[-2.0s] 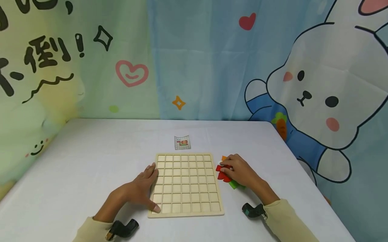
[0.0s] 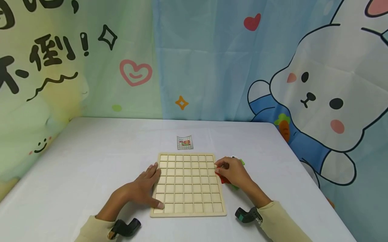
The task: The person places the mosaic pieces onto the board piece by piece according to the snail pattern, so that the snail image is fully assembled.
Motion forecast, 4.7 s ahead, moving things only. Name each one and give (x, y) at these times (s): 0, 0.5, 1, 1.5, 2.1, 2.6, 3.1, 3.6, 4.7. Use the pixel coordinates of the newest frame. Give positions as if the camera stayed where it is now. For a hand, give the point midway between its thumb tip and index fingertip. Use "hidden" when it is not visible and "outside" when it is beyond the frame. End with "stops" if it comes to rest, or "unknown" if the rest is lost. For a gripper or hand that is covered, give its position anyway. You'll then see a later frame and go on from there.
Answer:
red quarter-circle tile: (218, 172) (210, 171) (204, 172) stops
red quarter-circle tile: (224, 180) (224, 180) (224, 180) (224, 180) (224, 180) (224, 180) (224, 180) (223, 179) (213, 172)
right hand: (219, 166) (212, 165) (207, 166) (206, 169) (208, 166) (220, 168) (224, 175) (226, 178) (216, 169)

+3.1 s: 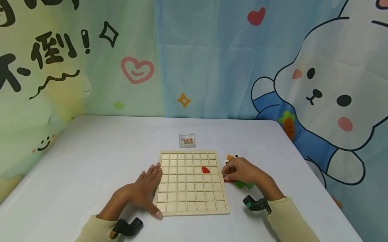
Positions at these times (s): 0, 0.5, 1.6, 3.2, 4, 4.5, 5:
red quarter-circle tile: (227, 179) (226, 178) (216, 171) (206, 178) stops
right hand: (227, 174) (229, 177) (219, 168) (209, 174) (218, 162) (229, 154) (234, 155)

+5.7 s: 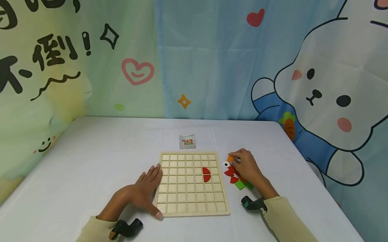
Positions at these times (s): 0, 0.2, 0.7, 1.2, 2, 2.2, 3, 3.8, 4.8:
orange square tile: (230, 159) (229, 160) (222, 161) (206, 166) (198, 171) stops
right hand: (233, 157) (232, 158) (226, 157) (209, 162) (201, 167) (199, 170) (207, 169) (228, 173) (248, 175)

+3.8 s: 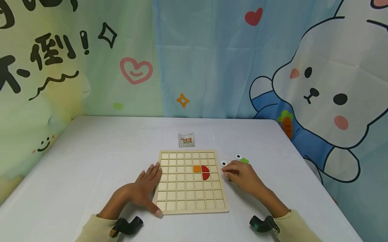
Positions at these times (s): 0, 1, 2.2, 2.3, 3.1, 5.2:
orange square tile: hidden (242, 176) (233, 174) (231, 174) (209, 175) (198, 176)
right hand: (227, 171) (247, 173) (237, 170) (235, 170) (213, 170) (217, 170)

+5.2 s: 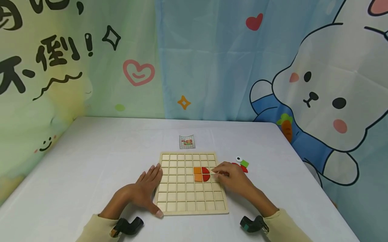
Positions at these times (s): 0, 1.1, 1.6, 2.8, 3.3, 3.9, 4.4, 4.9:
red quarter-circle tile: hidden (232, 178) (232, 180) (230, 169) (224, 171) (208, 168) (196, 169) (190, 171)
right hand: (218, 171) (231, 176) (233, 179) (233, 167) (227, 168) (213, 164) (201, 165) (195, 166)

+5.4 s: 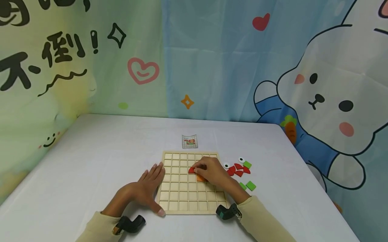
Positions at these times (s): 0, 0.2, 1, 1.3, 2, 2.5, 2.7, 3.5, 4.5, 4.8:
red quarter-circle tile: (231, 171) (231, 171) hidden hidden (228, 173) (229, 173) (229, 172) (213, 170) (195, 167) (195, 167)
right hand: (198, 167) (197, 169) (207, 167) (216, 168) (232, 171) (230, 171) (229, 171) (214, 168) (198, 166) (197, 166)

